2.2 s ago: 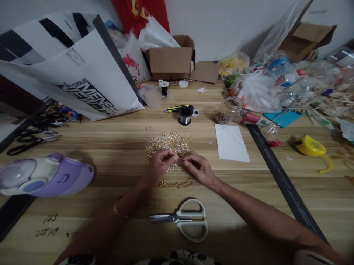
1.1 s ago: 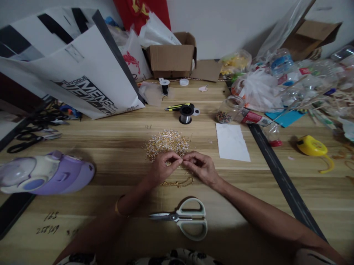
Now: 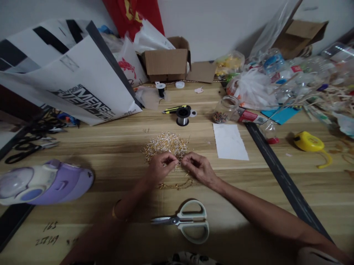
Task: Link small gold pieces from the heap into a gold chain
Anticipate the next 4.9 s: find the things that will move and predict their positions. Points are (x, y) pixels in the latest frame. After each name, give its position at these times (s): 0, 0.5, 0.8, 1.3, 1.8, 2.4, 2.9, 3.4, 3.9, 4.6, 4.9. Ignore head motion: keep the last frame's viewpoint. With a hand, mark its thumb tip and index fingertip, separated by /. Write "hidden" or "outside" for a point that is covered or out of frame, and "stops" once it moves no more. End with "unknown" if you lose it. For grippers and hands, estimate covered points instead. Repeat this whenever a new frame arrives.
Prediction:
left hand: (177, 162)/(176, 164) (169, 163)/(169, 165) (166, 166)/(166, 170) (163, 172)/(163, 175) (163, 168)/(163, 172) (165, 165)/(165, 168) (170, 161)/(165, 161) (173, 162)/(171, 155) (174, 160)/(170, 159) (181, 166)/(177, 165) (181, 166)/(179, 166)

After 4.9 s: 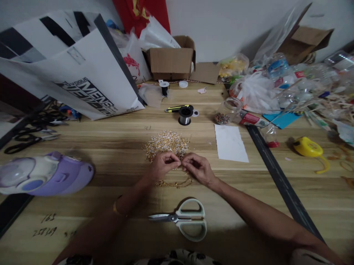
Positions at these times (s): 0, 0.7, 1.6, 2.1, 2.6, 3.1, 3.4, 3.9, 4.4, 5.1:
left hand: (182, 164)/(179, 164) (175, 159)/(175, 160) (172, 154)/(170, 157) (173, 157)/(178, 156) (177, 164)/(176, 167) (176, 165)/(174, 168) (175, 164)/(173, 166) (176, 165)/(174, 168) (176, 163)/(174, 166) (175, 158)/(176, 160)
right hand: (184, 164)/(184, 166) (187, 159)/(187, 160) (185, 161)/(185, 162) (186, 157)/(187, 157) (186, 157)/(187, 158) (187, 159)/(188, 161) stops

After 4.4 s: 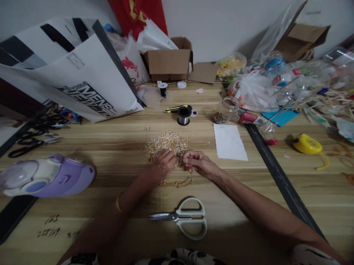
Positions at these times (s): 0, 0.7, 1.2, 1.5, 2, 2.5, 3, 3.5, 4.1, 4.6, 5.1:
left hand: (176, 163)/(174, 166) (174, 158)/(175, 159) (171, 153)/(170, 153) (171, 154)/(171, 154) (166, 150)/(166, 150) (174, 158)/(176, 159) (176, 163)/(173, 167) (176, 163)/(173, 165) (175, 157)/(176, 160) (176, 159)/(176, 160) (178, 161)/(178, 162)

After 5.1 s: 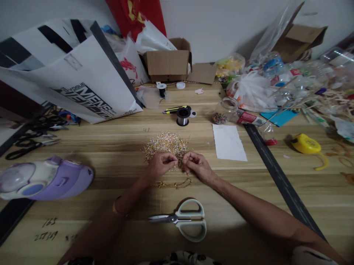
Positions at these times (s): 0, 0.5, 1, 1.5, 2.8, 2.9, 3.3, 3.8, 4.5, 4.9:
left hand: (177, 162)/(177, 163) (177, 163)/(177, 164) (177, 163)/(177, 164) (177, 163)/(176, 164) (178, 165)/(179, 166) (178, 166)/(179, 167) (178, 166)/(179, 168) (177, 166)/(179, 169) (181, 171)/(178, 176) (179, 164)/(182, 165)
right hand: (183, 161)/(185, 164) (183, 161)/(185, 163) (184, 161)/(185, 163) (183, 162)/(185, 164) (181, 163)/(181, 164) (181, 164)/(182, 165) (182, 161)/(183, 164) (186, 157)/(186, 160) (188, 154)/(190, 157) (187, 156)/(188, 159)

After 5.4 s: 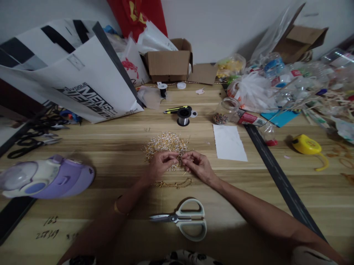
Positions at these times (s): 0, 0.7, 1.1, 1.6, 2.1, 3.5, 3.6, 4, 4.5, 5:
left hand: (178, 161)/(179, 156) (178, 161)/(178, 161) (178, 162)/(178, 161) (179, 163)/(179, 163) (179, 164)/(180, 164) (178, 166)/(181, 167) (179, 166)/(181, 167) (179, 167)/(181, 168) (180, 167)/(182, 170) (185, 171)/(184, 173)
right hand: (184, 161)/(183, 159) (183, 161)/(184, 162) (183, 163)/(184, 165) (182, 163)/(184, 165) (183, 163)/(184, 164) (182, 163)/(184, 165) (183, 161)/(184, 164) (187, 157)/(188, 160) stops

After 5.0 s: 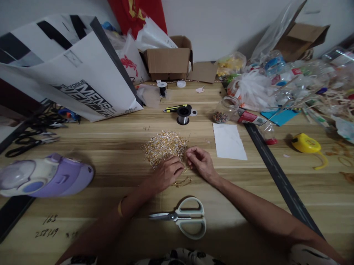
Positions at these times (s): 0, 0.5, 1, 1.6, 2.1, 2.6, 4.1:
left hand: (184, 169)/(183, 172) (179, 162)/(181, 164) (161, 146)/(162, 146) (164, 158)/(164, 160) (167, 156)/(167, 161) (164, 158)/(164, 160) (168, 156)/(169, 153)
right hand: (188, 154)/(187, 155) (187, 154)/(186, 155) (184, 159)/(183, 160) (183, 160)/(184, 162) stops

